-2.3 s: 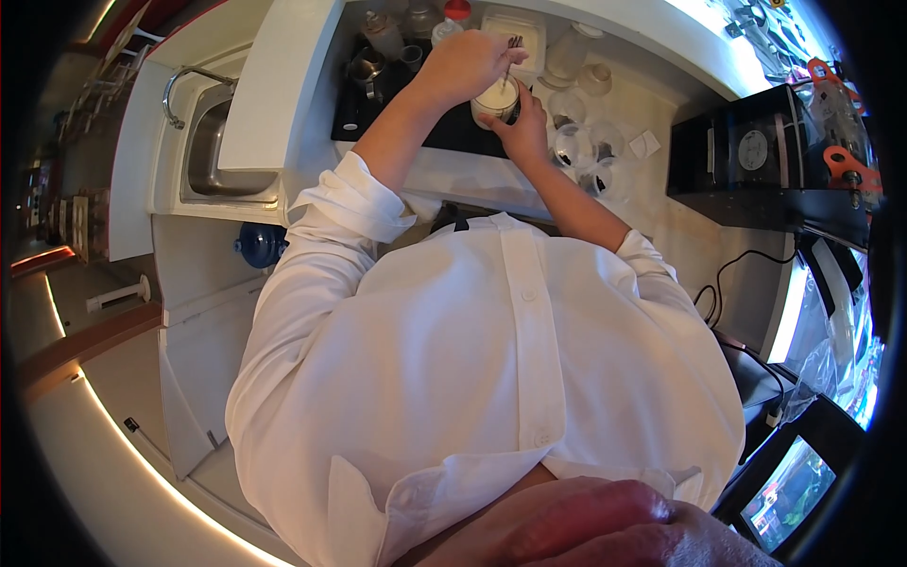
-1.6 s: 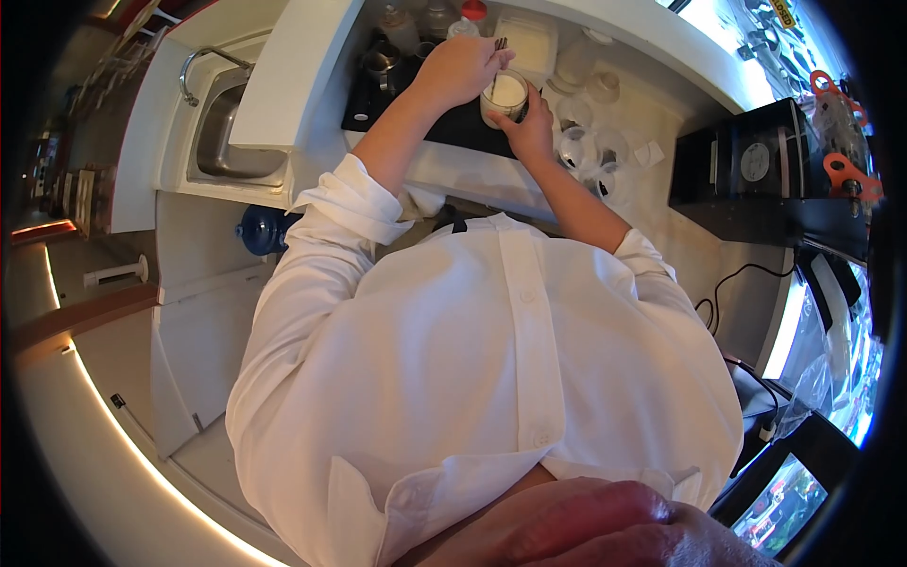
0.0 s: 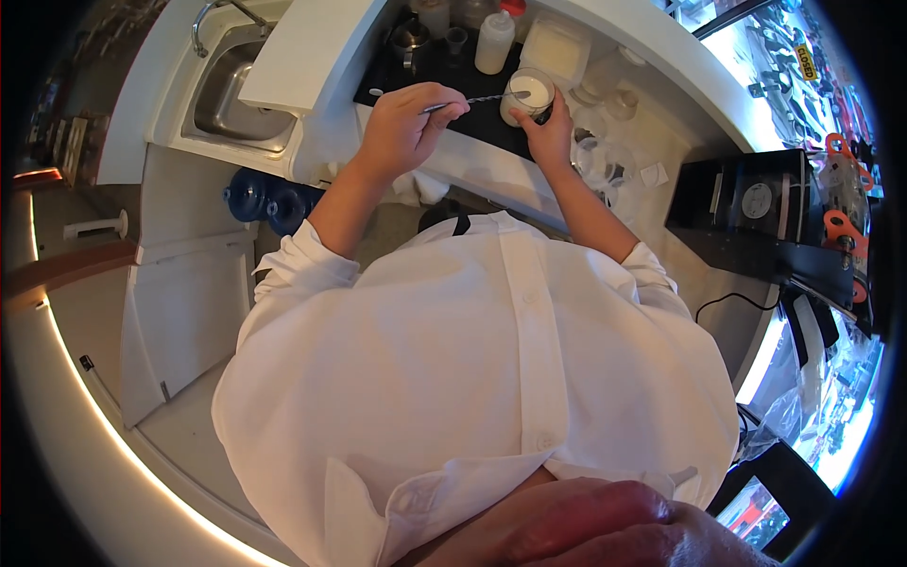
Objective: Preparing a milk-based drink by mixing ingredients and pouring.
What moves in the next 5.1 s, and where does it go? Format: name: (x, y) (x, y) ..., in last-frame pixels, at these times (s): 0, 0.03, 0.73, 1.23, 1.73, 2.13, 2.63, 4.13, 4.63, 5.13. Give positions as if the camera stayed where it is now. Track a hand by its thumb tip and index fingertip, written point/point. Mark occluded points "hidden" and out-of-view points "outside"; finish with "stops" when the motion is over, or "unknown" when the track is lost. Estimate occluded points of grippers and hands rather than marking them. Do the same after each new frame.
long twisted bar spoon: (475, 101) (471, 94) (453, 80) (440, 103) (455, 100) (498, 59) stops
translucent squeeze bottle: (493, 45) (493, 45) (493, 45) (493, 45) (493, 45) (501, 43) (497, 37) (496, 130) (498, 100) (480, 127)
squeeze bottle nozzle cap: (500, 21) (500, 21) (500, 21) (500, 21) (500, 21) (506, 23) (500, 26) (520, 96) (520, 78) (514, 79)
left hand: (457, 104)/(457, 104) (454, 103)/(454, 105) (356, 95)/(378, 97) (371, 131)/(388, 127) (411, 133)/(421, 133) (486, 67)/(471, 41) (511, 64)/(489, 34) (476, 160)/(509, 129) (491, 130)/(492, 92) (459, 136)/(504, 130)
right hand: (512, 112)/(552, 85) (512, 111)/(552, 85) (513, 113)/(556, 85) (527, 124)/(560, 97) (540, 94)/(552, 67) (492, 35)/(512, 8) (492, 42)/(506, 28) (515, 137)/(517, 65) (505, 101)/(547, 37) (524, 120)/(499, 26)

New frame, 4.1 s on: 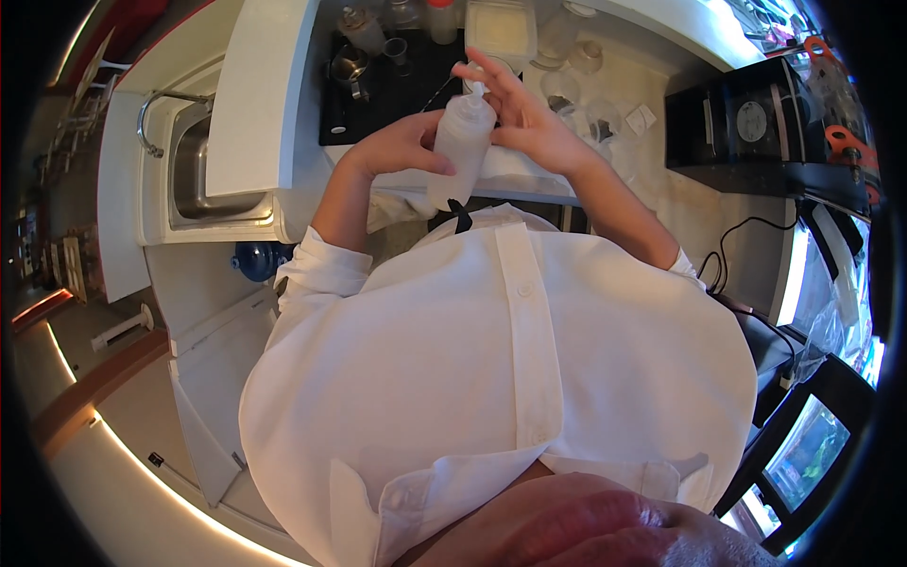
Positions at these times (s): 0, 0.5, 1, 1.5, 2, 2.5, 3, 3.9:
translucent squeeze bottle: (459, 153) (454, 115) (445, 158) (440, 98) (447, 138) (447, 117) (433, 103) (437, 100)
squeeze bottle nozzle cap: (473, 102) (468, 79) (459, 93) (451, 71) (457, 107) outside outside hidden
left hand: (453, 178)/(477, 131) (459, 139)/(447, 97) (427, 164)/(471, 136) (458, 120)/(431, 81) (439, 157)/(451, 113) (446, 150)/(454, 106) (444, 123)/(423, 86) (419, 127)/(413, 94)
right hand: (484, 146)/(460, 67) (462, 108)/(480, 24) (485, 132)/(424, 38) (442, 106)/(473, 25) (477, 133)/(428, 75) outside (544, 2)/outside (480, 105)/(527, 61)

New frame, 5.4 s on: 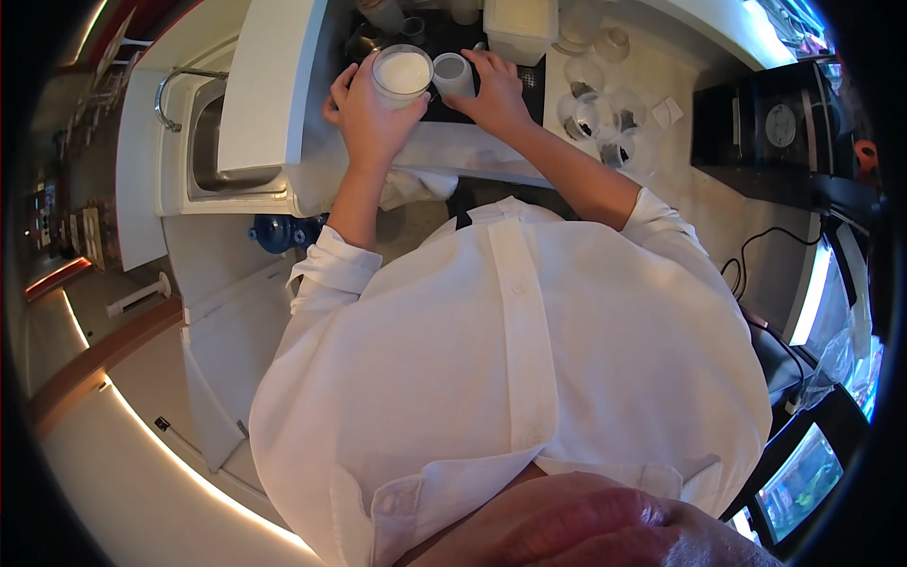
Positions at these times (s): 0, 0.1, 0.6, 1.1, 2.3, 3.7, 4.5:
clear measuring cup: (401, 77) (406, 74) (413, 68) (410, 67) (392, 66) stops
left hand: (424, 100)/(381, 55) (425, 98)/(386, 52) (421, 95)/(397, 41) (415, 92)/(398, 39) (405, 88)/(396, 32) (410, 87)/(408, 33) (413, 89)/(416, 32)

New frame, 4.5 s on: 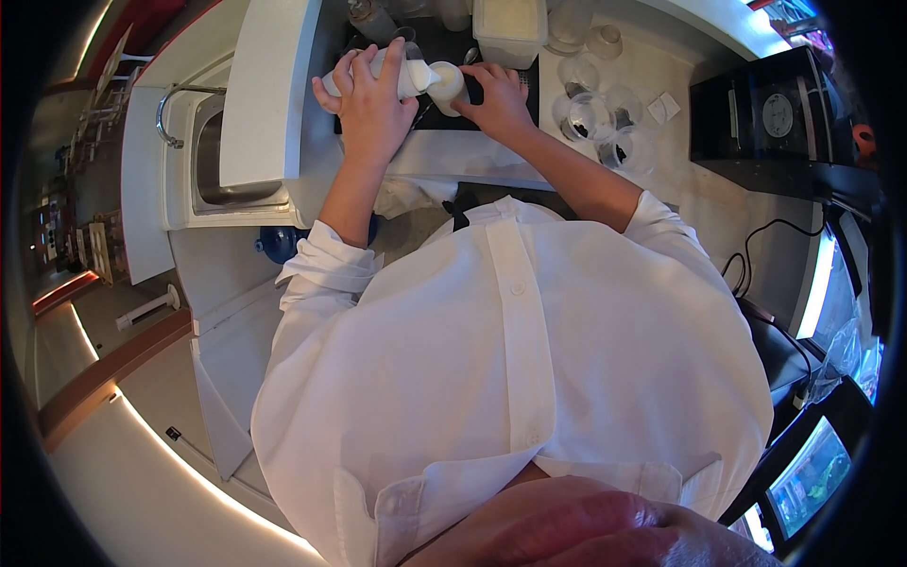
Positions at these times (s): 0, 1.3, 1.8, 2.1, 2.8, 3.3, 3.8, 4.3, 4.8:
clear measuring cup: (378, 77) (390, 109) (445, 149) stops
translucent squeeze bottle: (446, 86) (443, 92) (441, 91) (441, 91) (443, 89) (441, 83) (444, 36) (450, 22) (449, 24)
left hand: (407, 99)/(405, 43) (415, 128)/(364, 94) (458, 178)/(429, 123) (457, 181)/(422, 122) (452, 108)/(435, 63) (452, 93)/(439, 61) (457, 43)/(436, 17) (461, 28)/(437, 6) (461, 31)/(432, 8)
right hand: (455, 108)/(463, 70) (464, 94)/(465, 44) (457, 99)/(456, 49) (456, 104)/(456, 50) (463, 93)/(458, 69) (471, 93)/(467, 69) (492, 106)/(487, 94) (503, 117)/(494, 106) (498, 120)/(488, 111)

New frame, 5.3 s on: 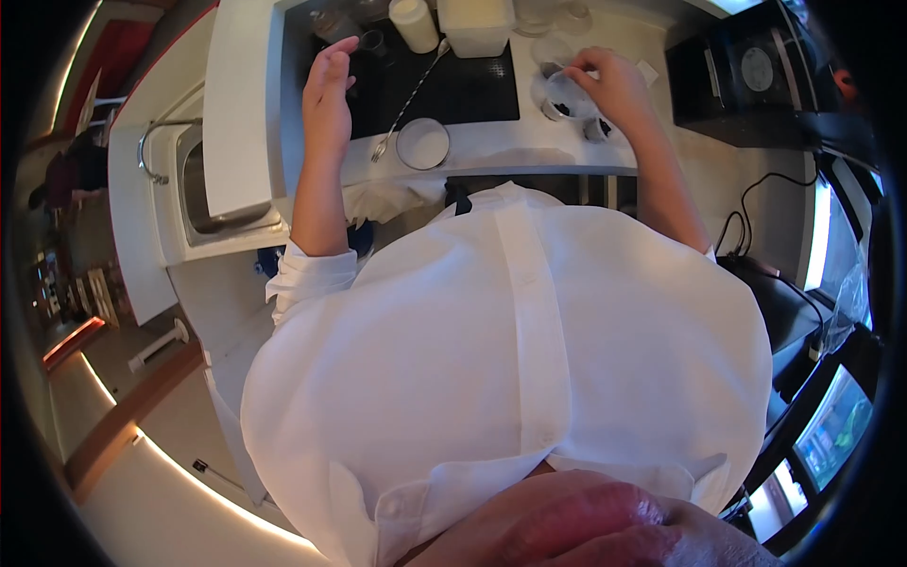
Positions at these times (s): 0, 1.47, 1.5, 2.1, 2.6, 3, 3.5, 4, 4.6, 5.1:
clear measuring cup: (422, 145) (441, 73) (441, 72) (442, 74) (457, 57) (442, 54) (448, 50) (459, 46) (486, 34) (477, 42)
clear plastic cup with dark pearls: (567, 96) (558, 93) (557, 93) (538, 81) (516, 74) (512, 73) (519, 78) (527, 82) (535, 94) (542, 92)
left hand: (343, 53)/(354, 43) (449, 85)/(380, 42) (451, 83)/(382, 39) (462, 95)/(420, 50) (467, 89)/(452, 29) (472, 87)/(482, 30) (475, 84)/(507, 39) (478, 77)/(521, 44) (505, 71)/(548, 64) (496, 70)/(470, 14)
right hand: (570, 73)/(571, 69) (566, 117)/(574, 67) (565, 115)/(572, 62) (545, 108)/(551, 41) (522, 103)/(520, 23) (521, 102)/(516, 23) (522, 104)/(524, 22) (525, 106)/(535, 22) (528, 111)/(547, 27) (543, 115)/(558, 38)

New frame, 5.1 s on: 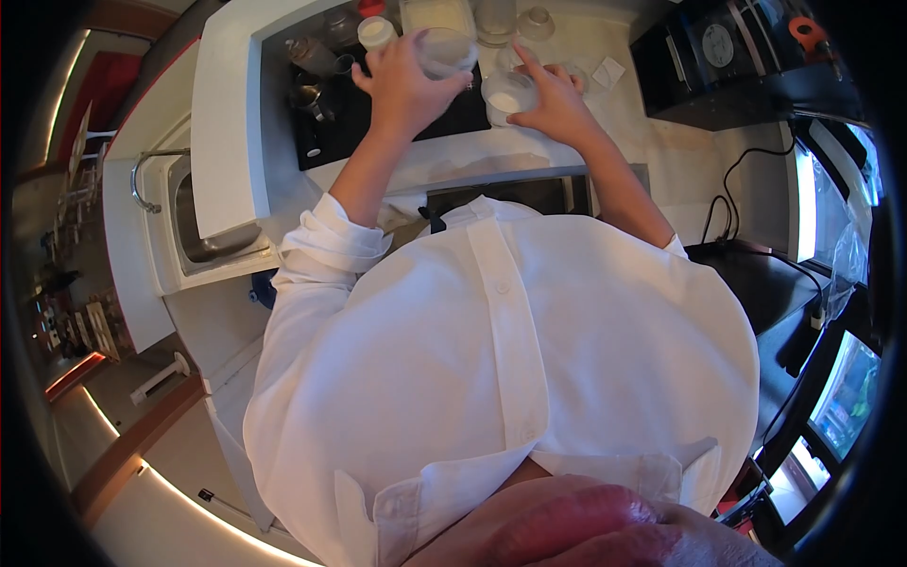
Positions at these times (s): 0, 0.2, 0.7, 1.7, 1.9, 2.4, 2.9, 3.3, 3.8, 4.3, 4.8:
clear measuring cup: (441, 57) (418, 81) (401, 86) (345, 120) (268, 210) (306, 515) (340, 526) (332, 532) (346, 541) (306, 545) (224, 490)
white swinging half door: (227, 417) (227, 417) (227, 417) (227, 417) (227, 417) (227, 417) (227, 417) (277, 502) (286, 481) (282, 378) (275, 359)
left hand: (462, 81)/(432, 31) (426, 78)/(387, 52) (415, 89)/(372, 58) (333, 119)/(292, 102) (263, 225)/(216, 203) (316, 516)/(287, 524) (347, 521)/(334, 536) (337, 526)/(329, 538) (352, 536)/(342, 547) (305, 542)/(298, 550) (228, 488)/(215, 491)
right hand: (512, 121)/(519, 45) (523, 123)/(523, 54) (522, 123)/(534, 63) (402, 93)/(391, 62) (327, 150)/(305, 134) (308, 456)/(307, 455) (294, 531)/(295, 535) (248, 507)/(235, 499) (250, 493)/(249, 478) (261, 449)/(247, 438) (251, 454)/(244, 429)

